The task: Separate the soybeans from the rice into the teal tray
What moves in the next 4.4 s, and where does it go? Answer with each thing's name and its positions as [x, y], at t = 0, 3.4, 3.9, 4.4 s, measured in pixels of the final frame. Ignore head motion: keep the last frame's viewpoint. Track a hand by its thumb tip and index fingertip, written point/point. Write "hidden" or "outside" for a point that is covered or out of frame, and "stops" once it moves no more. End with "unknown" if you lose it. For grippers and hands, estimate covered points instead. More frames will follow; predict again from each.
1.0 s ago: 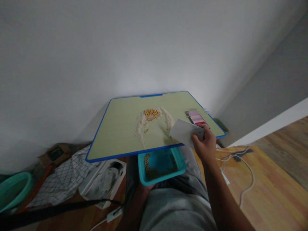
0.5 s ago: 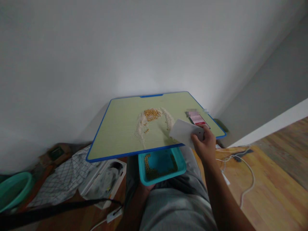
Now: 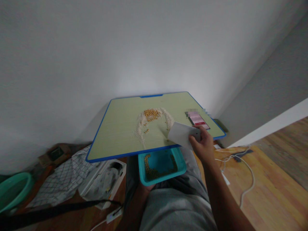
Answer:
white plastic scraper: [183, 135] [179, 120] [176, 121] [165, 126]
right hand: [190, 136]/[190, 130] [185, 123]/[189, 120] [182, 122]/[186, 119] [171, 126]/[175, 123]

